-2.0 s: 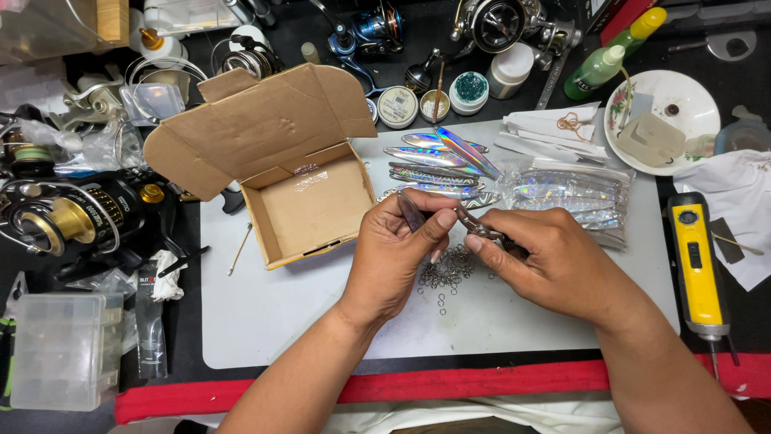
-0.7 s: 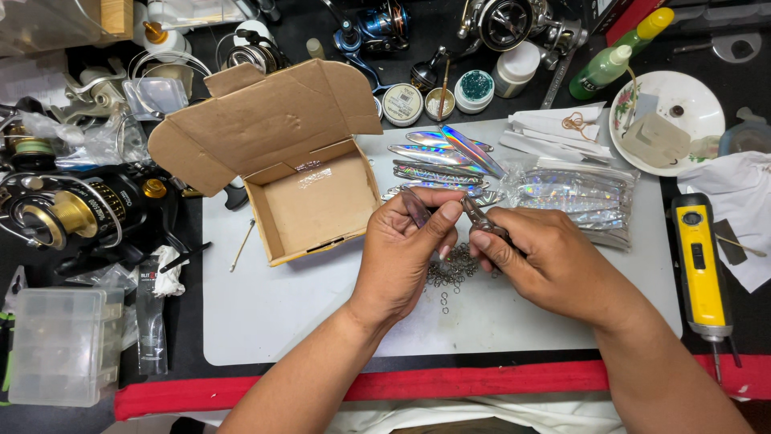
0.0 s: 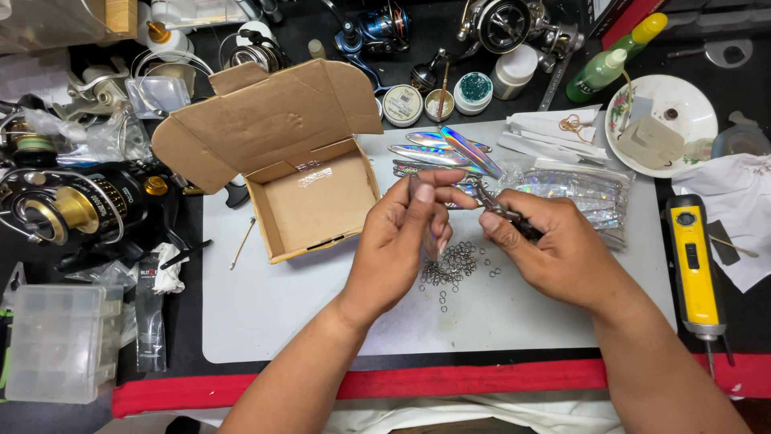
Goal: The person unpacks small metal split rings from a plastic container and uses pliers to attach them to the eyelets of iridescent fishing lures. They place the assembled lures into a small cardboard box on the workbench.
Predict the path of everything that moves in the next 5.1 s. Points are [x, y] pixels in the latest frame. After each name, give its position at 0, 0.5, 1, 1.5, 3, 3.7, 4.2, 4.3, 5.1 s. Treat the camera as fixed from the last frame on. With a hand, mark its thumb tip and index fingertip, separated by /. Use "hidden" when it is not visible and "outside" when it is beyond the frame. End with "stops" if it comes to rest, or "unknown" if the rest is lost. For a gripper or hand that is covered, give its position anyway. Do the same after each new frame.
metal split-ring pliers with black handles: [502, 212] [500, 212] [496, 211] [490, 211] [478, 224] [504, 237] [492, 235] [509, 227] [498, 228]
iridescent metal fishing lure: [423, 217] [426, 225] [421, 225] [416, 226] [410, 223] [430, 235] [439, 236] [438, 233] [400, 207]
small metal split ring: [469, 180] [469, 196] [463, 196] [461, 197] [460, 209] hidden hidden hidden hidden
left hand: [428, 188]/[460, 176] [454, 209]/[470, 202] [451, 212]/[463, 198] [444, 211]/[458, 198] [451, 206]/[464, 204] [453, 242]/[452, 232] [459, 243]/[462, 232] [468, 238]/[464, 238] [439, 197]/[439, 195]
right hand: [485, 220]/[508, 244] [491, 218]/[496, 220] [487, 218]/[498, 215] [489, 224]/[503, 218] [482, 230]/[477, 238] [504, 253]/[503, 249] [490, 258]/[502, 253] [489, 245]/[487, 238] [475, 243]/[451, 245]

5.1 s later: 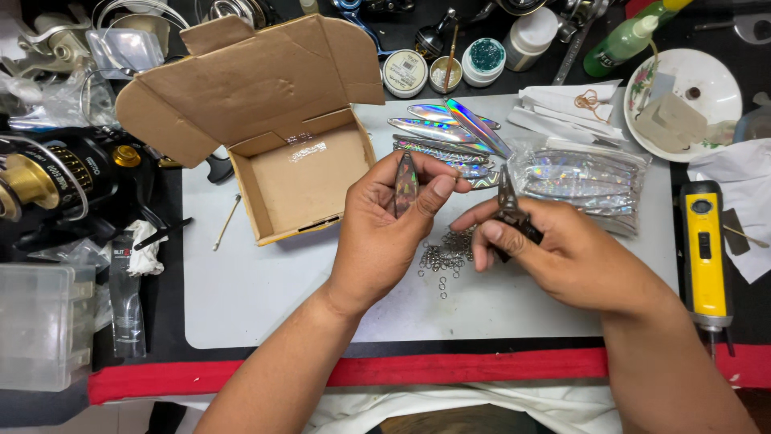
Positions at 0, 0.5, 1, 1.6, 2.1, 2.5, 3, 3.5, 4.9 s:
metal split-ring pliers with black handles: [511, 213] [494, 233] [492, 232] [493, 234] [490, 232] [516, 213] [502, 210] [498, 209] [489, 216]
iridescent metal fishing lure: [406, 188] [413, 195] [413, 196] [416, 198] [411, 201] [421, 221] [419, 221] [418, 219] [424, 214]
small metal split ring: [458, 176] [475, 196] [476, 195] [481, 198] [475, 200] [498, 180] [475, 188] [468, 189] [475, 198]
left hand: [450, 178]/[450, 175] [464, 194]/[466, 191] [465, 197]/[469, 193] [469, 202]/[472, 195] [464, 198]/[466, 193] [455, 203]/[459, 208] [455, 205]/[468, 192] [448, 205]/[458, 190] [466, 200]/[469, 206]
right hand: [486, 229]/[457, 230] [475, 249]/[456, 259] [472, 247]/[465, 267] [468, 247]/[454, 261] [467, 238]/[503, 263] [494, 210]/[532, 237] [494, 215]/[510, 229] [492, 216]/[509, 219] [486, 231]/[499, 229]

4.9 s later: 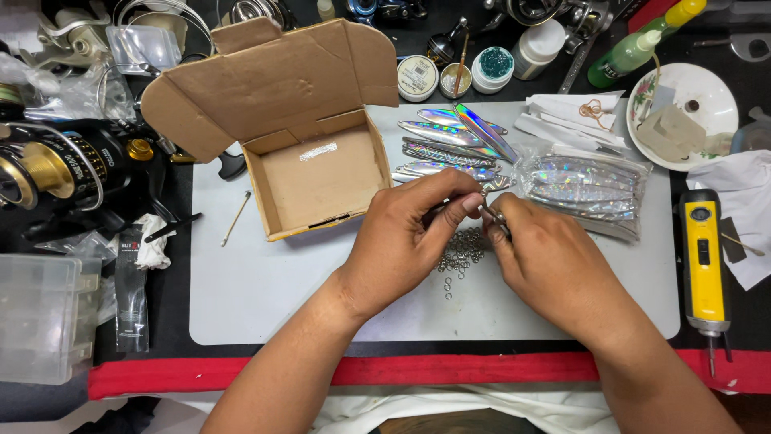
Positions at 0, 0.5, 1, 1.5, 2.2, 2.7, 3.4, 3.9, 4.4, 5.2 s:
metal split-ring pliers with black handles: [495, 218] [498, 220] [491, 212] [495, 215] [501, 213] [497, 220] [530, 242] [524, 245] [518, 234] [526, 239]
iridescent metal fishing lure: [436, 211] [434, 206] [434, 207] [442, 213] [436, 211] [430, 207] [444, 227] [441, 228] [436, 223] [443, 229]
small metal split ring: [483, 199] [481, 196] [479, 192] [485, 195] [478, 194] [474, 206] [489, 215] [489, 220] [485, 203] [491, 212]
left hand: [478, 198]/[480, 205] [477, 195]/[479, 204] [474, 193]/[478, 197] [481, 202]/[488, 201] [474, 198]/[477, 203] [469, 193]/[471, 204] [479, 211]/[481, 228] [480, 217]/[482, 236] [483, 207]/[480, 222] [491, 217]/[483, 236]
right hand: [491, 233]/[504, 231] [481, 226]/[481, 221] [498, 232]/[478, 179] [514, 242]/[486, 180] [521, 232]/[499, 173] [533, 251]/[499, 209] [520, 258]/[516, 275] [520, 262]/[515, 285] [510, 246]/[523, 264] [517, 253]/[535, 267]

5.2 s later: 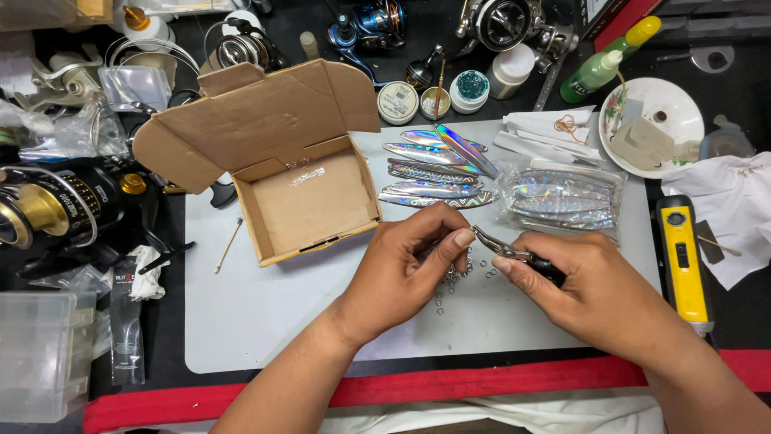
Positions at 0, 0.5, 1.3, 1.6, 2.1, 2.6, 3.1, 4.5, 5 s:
metal split-ring pliers with black handles: [510, 252] [502, 250] [516, 235] [502, 246] [490, 251] [491, 246] [487, 243] [501, 233] [493, 233]
iridescent metal fishing lure: [428, 248] [428, 246] [412, 227] [428, 229] [428, 225] [409, 216] [410, 219] [430, 240] [428, 242]
small metal split ring: [473, 229] [469, 222] [492, 203] [471, 218] [466, 222] [462, 217] [465, 217] [478, 210] [471, 214]
left hand: [471, 235]/[466, 253] [464, 232]/[466, 235] [446, 209]/[450, 210] [461, 223]/[468, 212] [460, 218]/[462, 225] [453, 210]/[450, 211] [459, 219]/[459, 213] [465, 227]/[477, 218] [462, 227]/[475, 215]
right hand: [502, 266]/[520, 279] [486, 260]/[511, 280] [508, 247]/[518, 239] [487, 256]/[498, 288] [479, 262]/[450, 266] [477, 259]/[463, 271] [478, 260]/[465, 262] [485, 239]/[485, 248] [485, 242]/[485, 229]

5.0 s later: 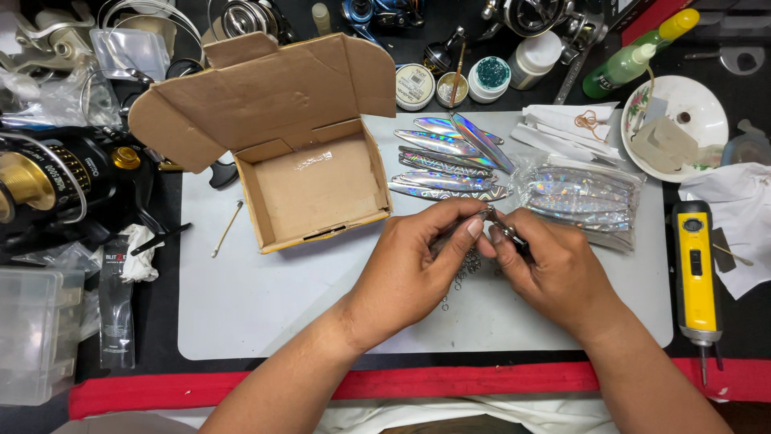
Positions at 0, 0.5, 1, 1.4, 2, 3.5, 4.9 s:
metal split-ring pliers with black handles: [507, 231] [508, 231] [507, 230] [501, 229] [501, 240] [525, 293] [501, 243]
iridescent metal fishing lure: [443, 239] [443, 237] [440, 237] [439, 240] [435, 234] [445, 267] [440, 243]
small metal split ring: [488, 211] [487, 212] [485, 211] [480, 208] [484, 217] [501, 269] [481, 215]
left hand: [482, 225]/[495, 213] [479, 224]/[493, 222] [477, 224]/[490, 215] [469, 223]/[476, 206] [480, 220]/[480, 226] [496, 270]/[498, 291] [478, 224]/[477, 225]
right hand: [498, 240]/[498, 227] [500, 242]/[499, 227] [503, 239]/[511, 240] [499, 237]/[506, 233] [490, 255]/[498, 262] [521, 315]/[486, 341] [489, 255]/[510, 254]

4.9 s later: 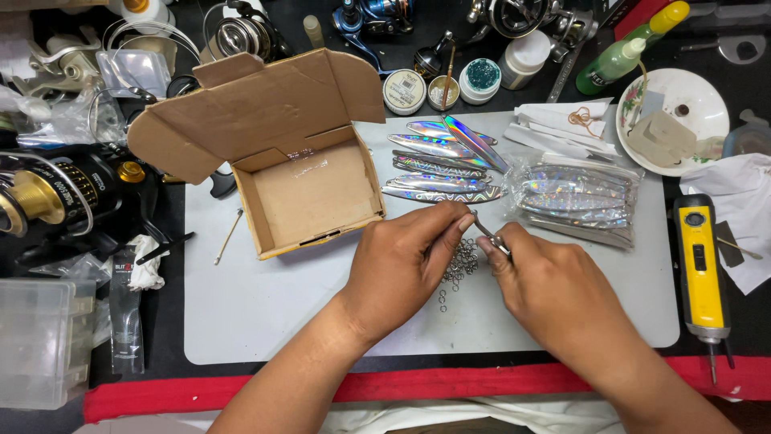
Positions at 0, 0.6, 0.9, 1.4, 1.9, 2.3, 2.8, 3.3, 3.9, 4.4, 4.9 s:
metal split-ring pliers with black handles: [496, 242] [510, 269] [504, 241] [508, 266] [505, 244] [510, 270] [494, 227] [503, 240] [500, 216] [521, 222] [543, 243]
iridescent metal fishing lure: [431, 244] [438, 250] [430, 239] [436, 250] [432, 238] [440, 251] [430, 234] [431, 236] [436, 219] [440, 214] [420, 207]
small metal split ring: [473, 215] [488, 240] [477, 215] [486, 235] [478, 217] [486, 240] [467, 203] [476, 212] [471, 196] [504, 193] hidden
left hand: [467, 224]/[467, 225] [481, 242]/[486, 260] [468, 224]/[473, 227] [479, 237]/[490, 254] [470, 224]/[474, 232] [475, 243]/[489, 266] [456, 217]/[469, 208] [468, 218]/[484, 226] [454, 218]/[460, 200] [461, 209]/[458, 204] [431, 199]/[456, 200]
right hand: [485, 255]/[507, 253] [501, 286]/[504, 326] [492, 255]/[516, 252] [502, 280]/[477, 326] [497, 260]/[515, 253] [512, 287]/[500, 337] [489, 237]/[512, 238] [493, 248]/[474, 289] [496, 229]/[507, 209] [508, 239]/[511, 222] [527, 256]/[548, 275]

